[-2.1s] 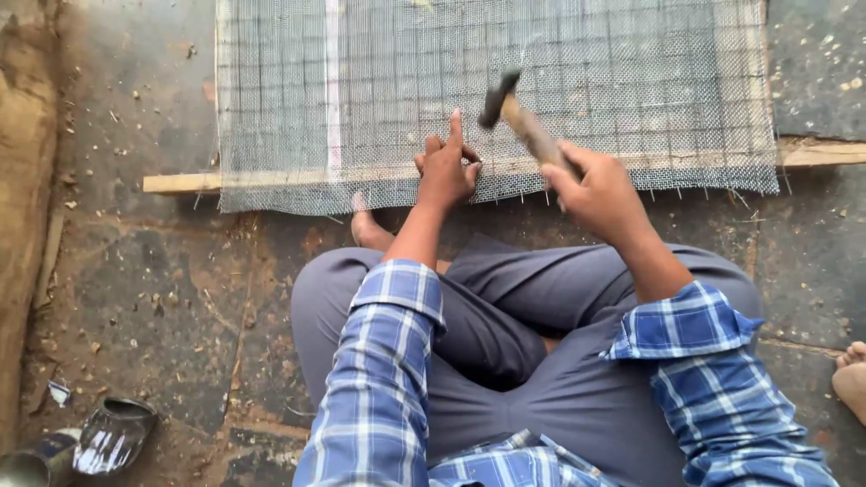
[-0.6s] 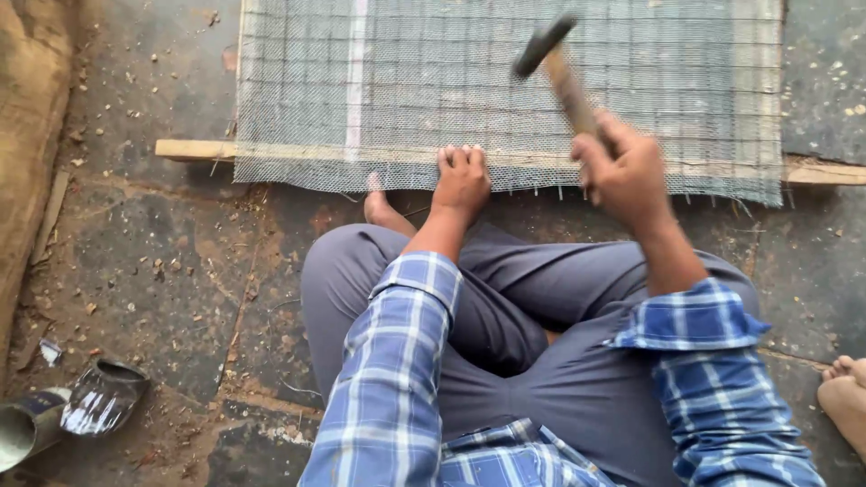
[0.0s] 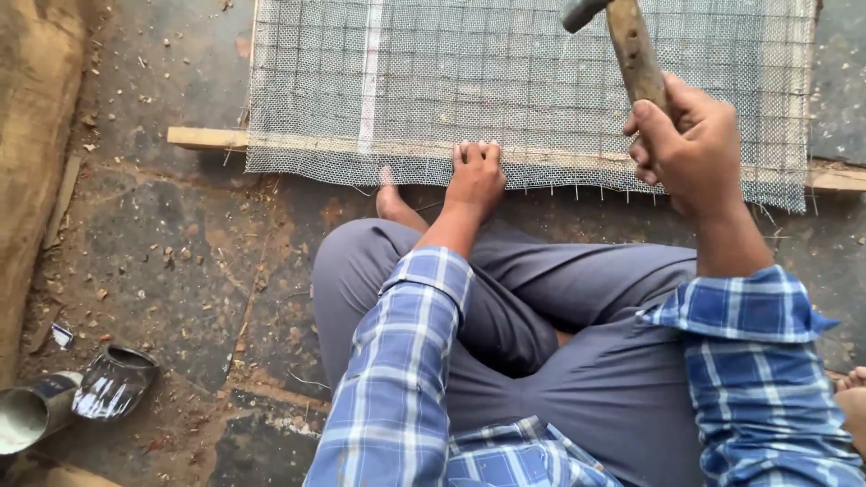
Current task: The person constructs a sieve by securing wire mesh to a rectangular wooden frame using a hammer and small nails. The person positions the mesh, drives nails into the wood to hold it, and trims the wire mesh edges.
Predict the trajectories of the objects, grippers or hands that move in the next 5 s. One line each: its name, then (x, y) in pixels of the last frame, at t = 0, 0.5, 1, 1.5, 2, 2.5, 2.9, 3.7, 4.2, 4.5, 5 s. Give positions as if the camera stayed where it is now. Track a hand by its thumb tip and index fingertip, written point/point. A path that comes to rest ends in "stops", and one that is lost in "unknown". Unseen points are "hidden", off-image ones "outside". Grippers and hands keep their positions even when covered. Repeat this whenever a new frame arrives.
wooden-handled hammer: (633, 51) (641, 30) (628, 39) (605, 58) (589, 86) (553, 143) (614, 77) (616, 64) (606, 75) (578, 110) (573, 131)
right hand: (630, 122)/(620, 116) (634, 112)/(625, 115) (625, 129)/(618, 123) (611, 132)/(606, 118) (606, 150)/(604, 126) (583, 164)/(586, 146) (623, 133)/(612, 131) (631, 124)/(619, 120) (628, 136)/(619, 122) (606, 166)/(612, 127) (594, 185)/(602, 142)

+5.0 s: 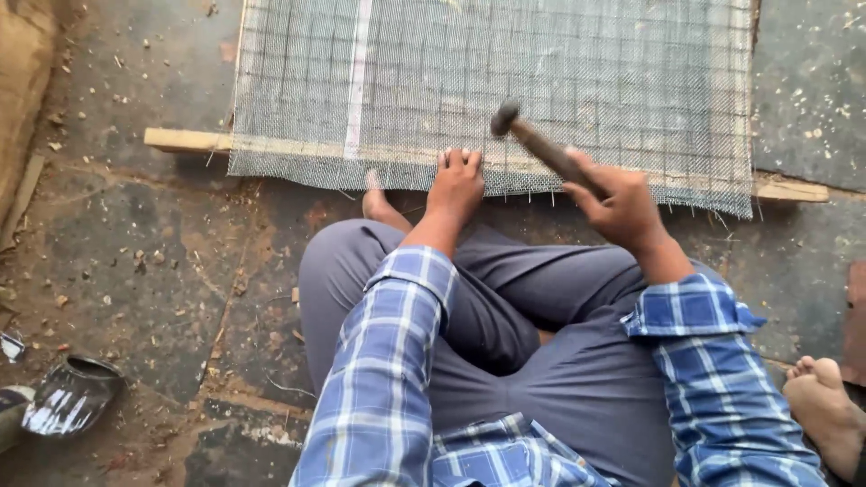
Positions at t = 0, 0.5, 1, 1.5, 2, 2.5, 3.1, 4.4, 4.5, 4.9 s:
wooden-handled hammer: (541, 147) (543, 147) (524, 174) (533, 253) (525, 235) (528, 250) stops
wooden sieve frame with wire mesh: (494, 74) (494, 74) (494, 74) (494, 74) (494, 74) (494, 74) (494, 74) (538, 47) (539, 54) (527, 55)
left hand: (471, 178)/(469, 166) (468, 180)/(473, 170) (466, 181)/(471, 159) (484, 198)/(486, 139) (491, 184)/(492, 133) (494, 163)/(467, 116) (331, 69)/(264, 74) (310, 121)/(250, 158) (310, 118)/(250, 153) (313, 115)/(254, 146)
right hand: (566, 192)/(571, 152) (561, 198)/(569, 159) (546, 209)/(552, 175) (554, 282)/(543, 279) (534, 250)/(540, 246) (769, 186)/(728, 206) (597, 200)/(573, 217) (587, 170)/(578, 172) (586, 170)/(578, 172) (589, 164)/(584, 170)

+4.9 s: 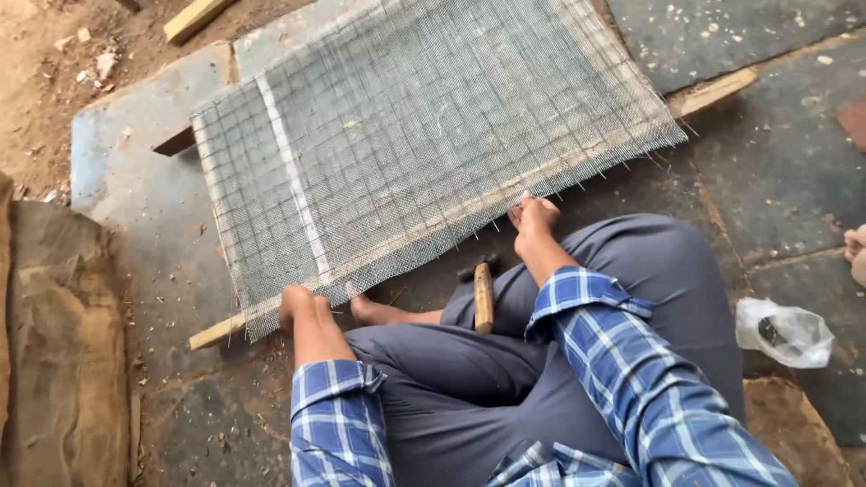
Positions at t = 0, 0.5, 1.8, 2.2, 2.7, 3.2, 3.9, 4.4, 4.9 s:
left hand: (299, 279)/(269, 325) (303, 277)/(276, 320) (306, 227)/(289, 214) (319, 233)/(313, 223) (344, 215)/(336, 213) (431, 225)/(422, 206) (508, 276)/(501, 254) (515, 280)/(512, 262) (516, 273)/(509, 246)
right hand: (525, 192)/(525, 198) (549, 176)/(544, 181) (757, 372)/(757, 364) (735, 346)/(747, 333) (769, 317)/(776, 315) (741, 231)/(735, 229) (521, 269)/(516, 263) (521, 273)/(513, 268) (538, 270)/(531, 264)

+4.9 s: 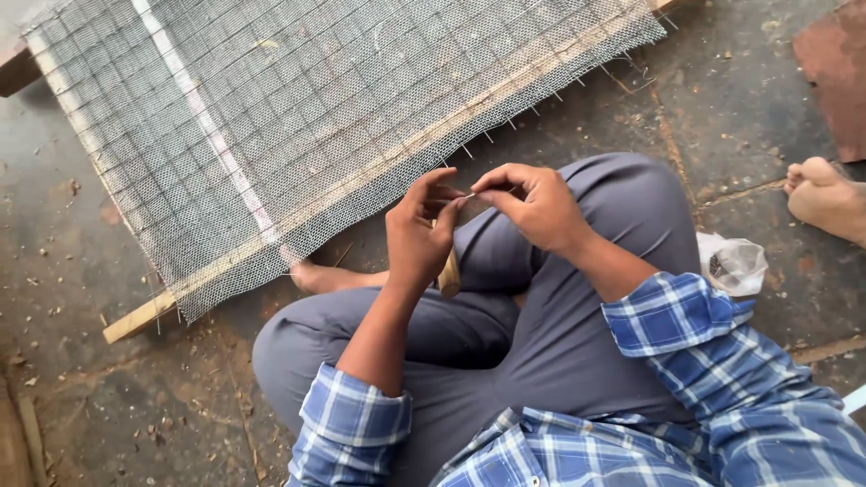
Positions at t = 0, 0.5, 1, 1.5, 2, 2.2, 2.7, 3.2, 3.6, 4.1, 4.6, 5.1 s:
small nail: (468, 196) (479, 193) (482, 194) (482, 200) (489, 199) (492, 197) hidden hidden hidden hidden hidden hidden
left hand: (460, 201)/(451, 170) (466, 198)/(459, 169) (474, 201)/(467, 174) (475, 205)/(470, 179) (483, 205)/(478, 182) (488, 205)/(487, 184) (443, 202)/(440, 183) (444, 196)/(437, 178) (442, 197)/(435, 180) (399, 208)/(400, 175) (194, 226)/(193, 222) (246, 231)/(247, 225)
right hand: (485, 195)/(476, 188) (492, 194)/(488, 189) (492, 193)/(491, 186) (491, 201)/(490, 192) (494, 202)/(496, 192) (497, 198)/(497, 189) (449, 195)/(453, 186) (460, 196)/(461, 189) (462, 202)/(465, 196) (410, 217)/(425, 210) (440, 268)/(436, 236) (451, 268)/(452, 245)

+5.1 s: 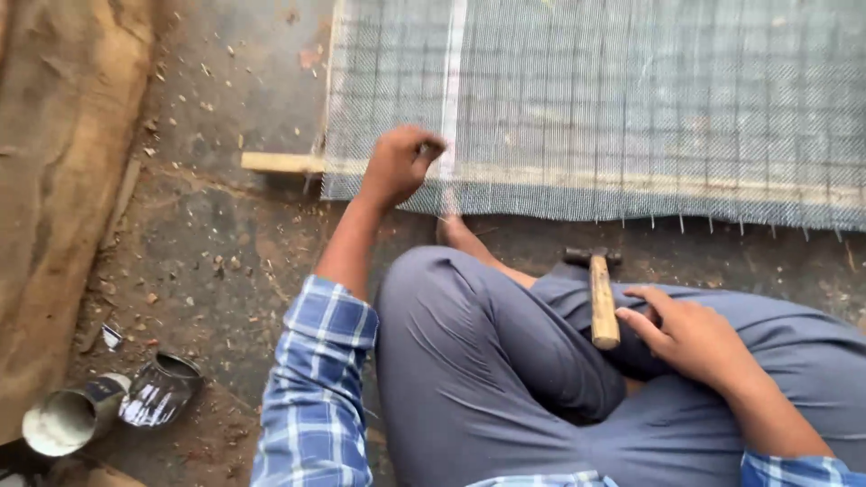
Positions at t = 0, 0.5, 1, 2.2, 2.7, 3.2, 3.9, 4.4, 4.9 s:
wooden-handled hammer: (601, 294) (601, 294) (601, 294) (598, 286) (605, 286) (608, 285) (602, 278) (630, 220) (589, 156)
small nail: hidden (476, 146) (481, 145) (502, 146) (515, 146) (515, 152) (524, 159) (525, 157) (522, 164)
left hand: (437, 153)/(442, 148) (486, 146)/(489, 139) (492, 147)/(495, 140) (508, 142)/(510, 139) (522, 148)/(522, 143) (522, 154)/(520, 151) (521, 163)/(529, 129) stops
right hand: (623, 318)/(629, 294) (624, 311)/(627, 287) (621, 305)/(626, 283) (591, 310)/(588, 272) (594, 310)/(593, 272) (597, 311)/(598, 270) (591, 282)/(600, 282) (618, 329)/(631, 267) (588, 233)/(608, 208)

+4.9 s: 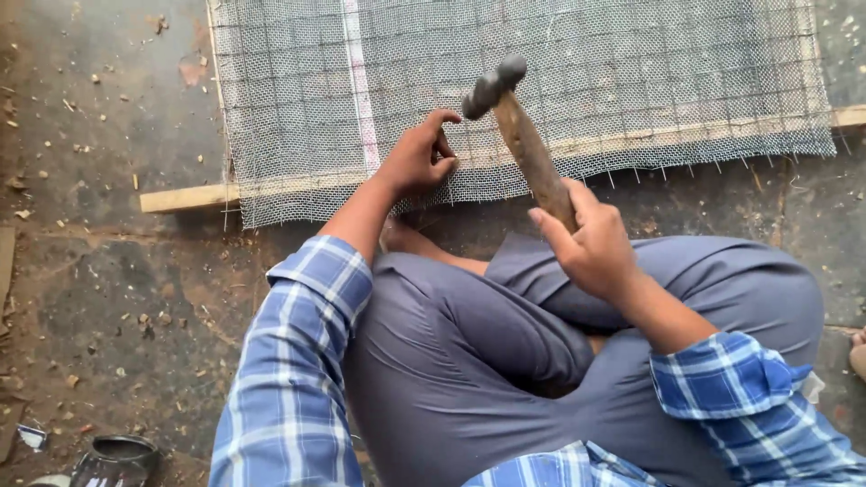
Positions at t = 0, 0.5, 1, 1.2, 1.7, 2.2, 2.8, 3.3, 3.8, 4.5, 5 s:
wooden-handled hammer: (525, 142) (527, 121) (522, 126) (563, 90) (532, 97) (493, 166) (574, 122) (685, 178) (511, 125) (510, 115) (489, 157)
left hand: (454, 164)/(459, 118) (453, 161)/(457, 107) (444, 161)/(446, 99) (406, 130)/(384, 79) (398, 137)/(371, 88) (400, 137)/(366, 84) stops
right hand: (537, 216)/(549, 189) (540, 197)/(545, 184) (539, 199)/(544, 184) (561, 185)/(561, 159) (555, 183)/(556, 169) (518, 210)/(526, 196) (542, 212)/(547, 196) (688, 176)/(667, 162) (533, 208)/(542, 202) (552, 185)/(573, 192) (531, 204)/(540, 209)

